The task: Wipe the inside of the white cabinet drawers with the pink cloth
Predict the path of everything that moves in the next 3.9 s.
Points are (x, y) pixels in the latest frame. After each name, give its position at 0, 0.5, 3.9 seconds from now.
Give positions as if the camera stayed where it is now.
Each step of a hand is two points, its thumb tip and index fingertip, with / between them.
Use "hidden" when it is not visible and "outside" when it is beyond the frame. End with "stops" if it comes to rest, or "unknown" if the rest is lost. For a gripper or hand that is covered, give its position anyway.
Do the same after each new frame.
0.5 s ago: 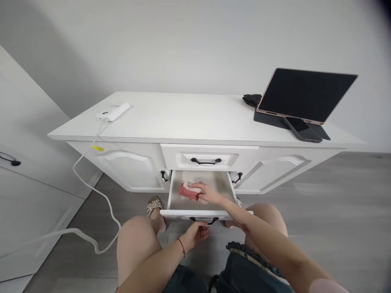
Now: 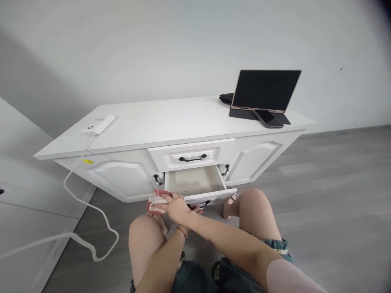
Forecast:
pink patterned cloth: (157, 203) (202, 191) hidden
white drawer with black handle: (193, 197) (190, 192) (196, 188)
right hand: (166, 210)/(157, 205) (209, 198)/(200, 193) unknown

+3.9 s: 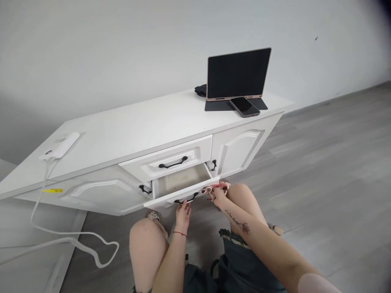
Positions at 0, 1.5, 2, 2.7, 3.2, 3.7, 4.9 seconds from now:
pink patterned cloth: hidden (209, 194) (207, 210) (201, 244) (216, 285) outside outside
white drawer with black handle: (183, 193) hidden (180, 176) (180, 184) stops

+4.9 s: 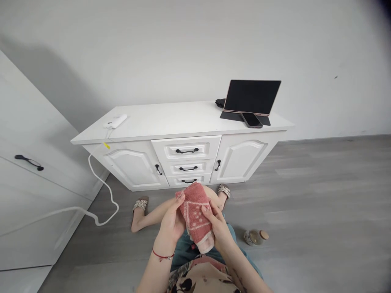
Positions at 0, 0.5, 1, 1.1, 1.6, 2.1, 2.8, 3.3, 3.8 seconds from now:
pink patterned cloth: (197, 216) (192, 212) (189, 205) (189, 205) (202, 218) (199, 212) (205, 198) (216, 190) hidden
left hand: (187, 194)/(189, 191) (185, 195)/(183, 194) (175, 192)/(179, 192) (177, 192)/(179, 192) (187, 197)/(182, 191) (189, 197)/(188, 194) (185, 176)/(185, 175) (183, 149)/(182, 149) (185, 159)/(182, 160)
right hand: (203, 205)/(200, 197) (200, 206)/(194, 199) (193, 220)/(195, 199) (193, 218)/(196, 199) (226, 208)/(201, 215) (211, 227)/(203, 224) (217, 197)/(205, 205) (226, 187)/(222, 202) unknown

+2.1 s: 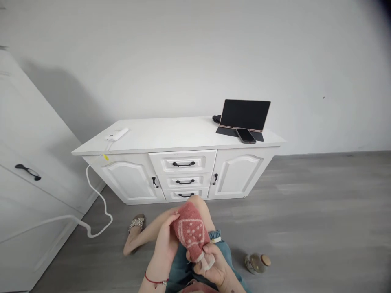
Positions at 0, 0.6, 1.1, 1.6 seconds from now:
pink patterned cloth: (191, 231) (198, 216) (210, 206) hidden
left hand: (181, 214)/(180, 211) (179, 191)/(179, 190) (180, 163)/(179, 162) (181, 173)/(178, 174)
right hand: (202, 249)/(195, 244) (210, 214)/(198, 223) (220, 204)/(216, 220) unknown

